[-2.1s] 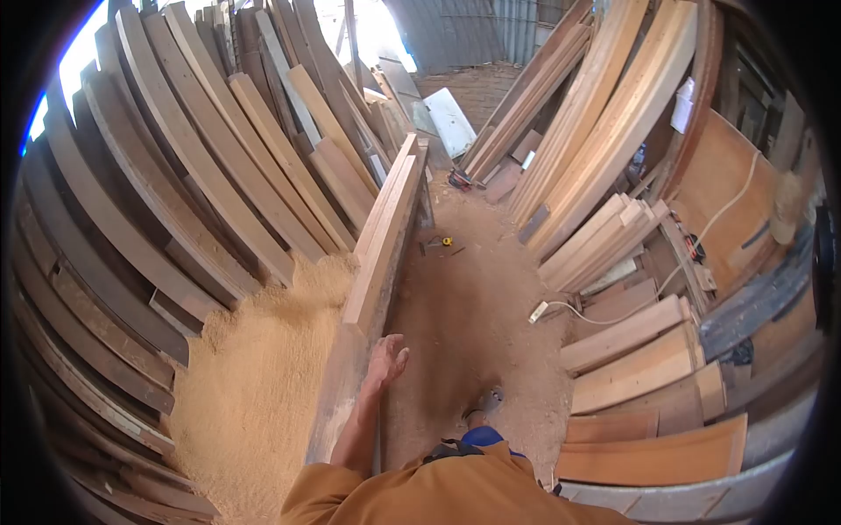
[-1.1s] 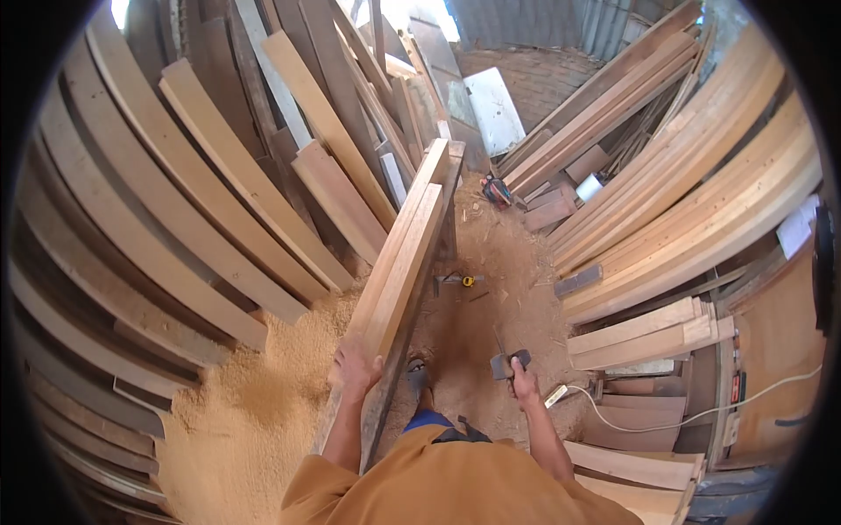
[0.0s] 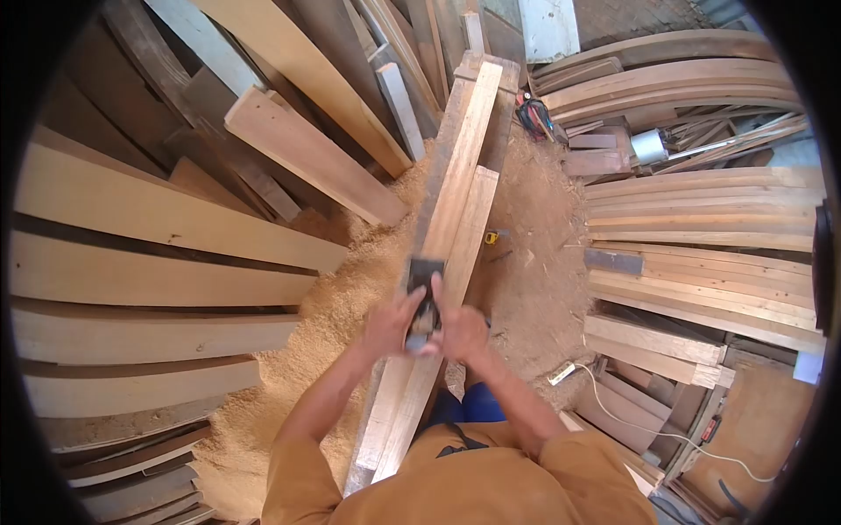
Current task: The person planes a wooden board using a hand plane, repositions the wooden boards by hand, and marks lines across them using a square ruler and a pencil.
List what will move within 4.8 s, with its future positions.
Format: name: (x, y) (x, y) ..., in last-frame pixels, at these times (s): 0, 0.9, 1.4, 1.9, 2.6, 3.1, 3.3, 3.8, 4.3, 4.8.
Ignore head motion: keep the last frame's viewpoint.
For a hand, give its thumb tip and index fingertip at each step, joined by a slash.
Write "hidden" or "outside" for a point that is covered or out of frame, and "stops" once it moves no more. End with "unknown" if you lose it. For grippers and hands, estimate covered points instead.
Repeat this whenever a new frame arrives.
dark hand plane: (423, 304) (460, 187) (455, 232) (442, 279) (453, 223) (416, 301) (444, 213) (433, 280) (439, 292) (449, 234)
left hand: (433, 341)/(419, 282) (455, 230)/(443, 164) (452, 265)/(445, 193) (447, 304)/(436, 233) (455, 257)/(446, 192) (424, 331)/(412, 260) (444, 254)/(436, 183) (439, 308)/(425, 234) (448, 319)/(432, 246) (451, 275)/(437, 201)
right hand: (430, 334)/(442, 269) (457, 229)/(478, 168) (453, 260)/(476, 201) (443, 303)/(466, 243) (454, 259)/(473, 197) (423, 331)/(442, 265) (441, 248)/(462, 187) (437, 302)/(455, 240) (436, 311)/(464, 254) (449, 271)/(469, 205)

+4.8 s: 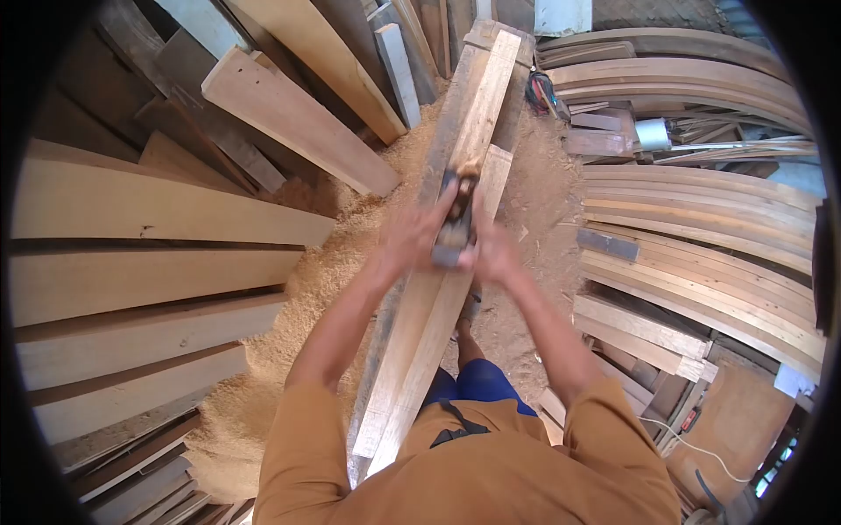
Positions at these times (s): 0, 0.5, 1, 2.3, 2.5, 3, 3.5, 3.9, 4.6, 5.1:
dark hand plane: (456, 218) (473, 154) (447, 195) (596, 260) (578, 243) hidden hidden hidden hidden hidden
thick pale wooden board: (422, 286) (422, 286) (422, 286) (454, 179) (457, 179) (449, 226) (423, 217) (426, 206) (419, 235) (409, 268)
left hand: (460, 267)/(448, 184) (471, 208)/(466, 131) (453, 243)/(445, 168) (439, 273)/(408, 251) (440, 272)/(410, 251) (449, 271)/(407, 250) (416, 262)/(382, 242) (414, 261)/(375, 246) (403, 252)/(380, 247) (420, 258)/(379, 258)
right hand: (456, 260)/(483, 190) (473, 199)/(497, 139) (458, 233)/(478, 171) (604, 285)/(604, 286) (591, 290)/(589, 292) (553, 236)/(552, 240) (517, 241)/(516, 242) (531, 221)/(532, 225) unknown

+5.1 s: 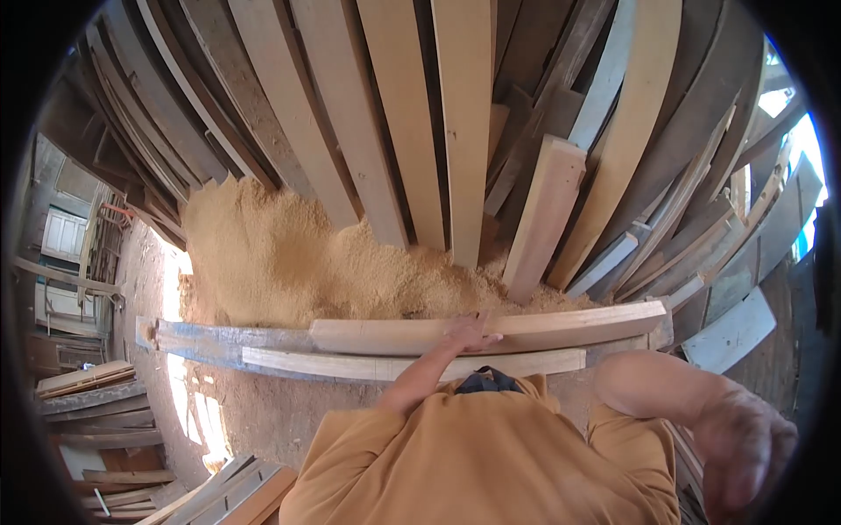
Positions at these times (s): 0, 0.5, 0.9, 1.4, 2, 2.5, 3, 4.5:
thick pale wooden board: (493, 333) (516, 325) (511, 324) (502, 326) (488, 328) stops
narrow pale wooden board: (407, 370) (407, 370) (441, 368) (435, 368) (403, 369) stops
left hand: (499, 338)/(484, 312) (492, 337)/(483, 306) (496, 312)/(478, 298) (492, 334)/(481, 304) stops
right hand: (689, 507)/(671, 487) (594, 320)/(600, 318) (586, 349)/(585, 351) (586, 344)/(582, 346) (584, 337)/(581, 343) stops

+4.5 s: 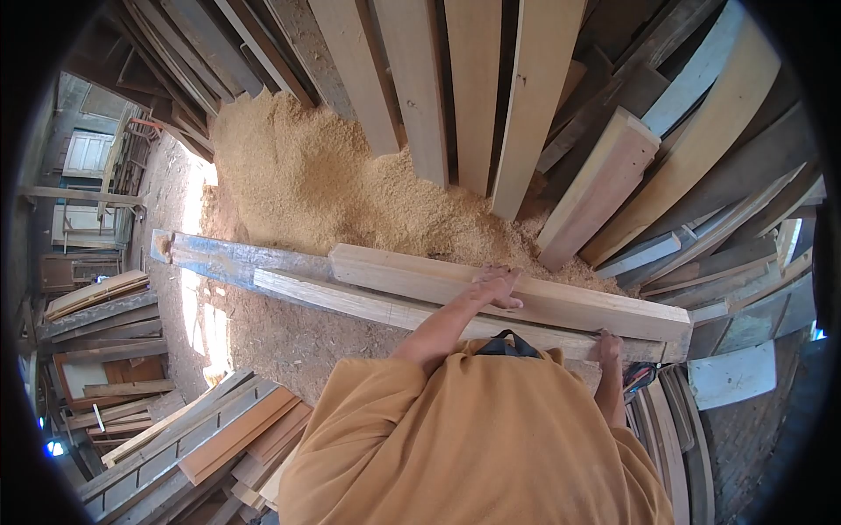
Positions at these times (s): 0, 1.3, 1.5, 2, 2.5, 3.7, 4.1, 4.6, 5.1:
thick pale wooden board: (518, 295) (517, 295) (517, 295) (521, 298) (520, 299) (504, 292) (490, 293) (471, 292) (469, 291)
narrow pale wooden board: (418, 318) (418, 318) (419, 317) (419, 318) (418, 318) (415, 313) (415, 313) (395, 310) (385, 307)
left hand: (519, 306)/(514, 274) (519, 306)/(514, 275) (519, 306)/(514, 275) (518, 306)/(515, 272) (518, 307)/(513, 275) (521, 316)/(511, 282) (520, 314)/(515, 278) (333, 275)/(312, 270) (329, 283)/(310, 276)
right hand: (604, 328)/(599, 332) (603, 328)/(598, 332) (603, 328)/(598, 331) (603, 330)/(598, 334) (602, 329)/(599, 329) (554, 323)/(564, 293) (533, 318)/(543, 291) (519, 320)/(533, 289) (518, 324)/(532, 292)

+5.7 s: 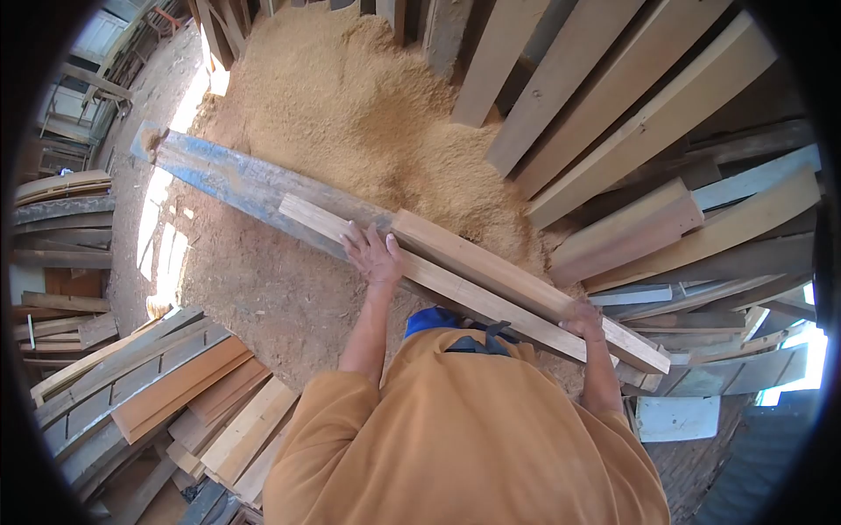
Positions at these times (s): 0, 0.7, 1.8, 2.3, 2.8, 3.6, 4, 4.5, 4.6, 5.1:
thick pale wooden board: (523, 286) (531, 285) (525, 282) (491, 213) (732, 77) (560, 264) (527, 286) (520, 288) (508, 281) (495, 277)
narrow pale wooden board: (431, 277) (448, 284) (453, 289) (538, 313) stops
left hand: (391, 237)/(371, 223) (442, 287)/(419, 260) (443, 286)/(420, 260) (489, 261)/(479, 241) (552, 270)/(529, 178) (434, 251)/(475, 204) (423, 266)/(462, 235) (424, 266)/(457, 244) (426, 267)/(457, 244) (430, 261)/(452, 245)
right hand: (561, 326)/(571, 304) (566, 317)/(574, 292) (564, 324)/(568, 297) (558, 291)/(569, 251) (597, 222)/(628, 177) (588, 272)/(585, 272) (558, 295)/(549, 306) (545, 288)/(550, 294) (526, 274)/(533, 280) (503, 273)/(516, 282)

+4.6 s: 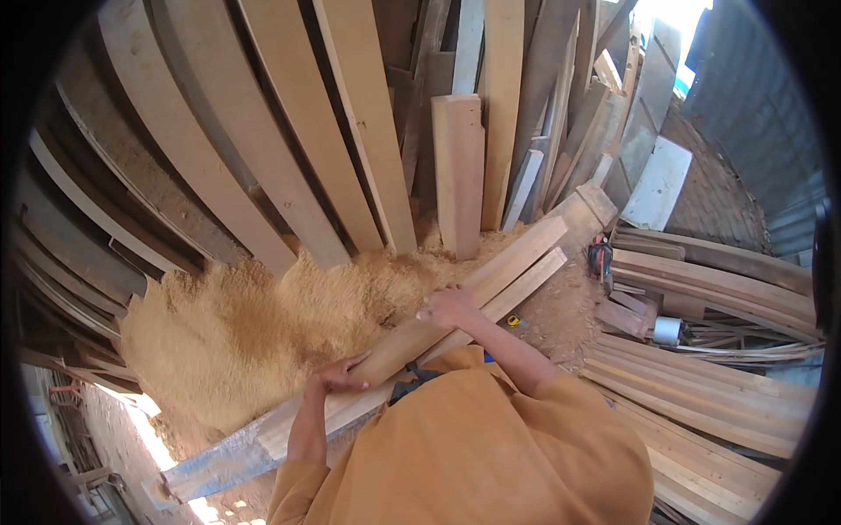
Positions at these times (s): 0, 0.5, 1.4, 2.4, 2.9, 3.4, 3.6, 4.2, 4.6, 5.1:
thick pale wooden board: (420, 331) (411, 339) (378, 366) (378, 364) (378, 366) (381, 364) (395, 352) (406, 346) (409, 344) (398, 351)
narrow pale wooden board: (434, 352) (434, 352) (350, 412) (349, 422) (349, 423) (360, 409) (377, 394) (402, 373) (404, 369) (396, 377)
left hand: (369, 390)/(369, 351) (366, 384)/(368, 355) (274, 447)/(269, 447) (275, 443)/(276, 442) (275, 443)/(276, 442) (276, 441)/(278, 442) (281, 431)/(270, 433) (401, 393)/(396, 361) stops
right hand: (420, 315)/(433, 308) (408, 335)/(427, 322) (421, 349)/(419, 317) (421, 348)/(421, 319) (419, 351)/(421, 318) (421, 350)/(418, 318) (427, 344)/(424, 306) (467, 341)/(461, 294) (467, 339)/(460, 295) (467, 339)/(468, 308)

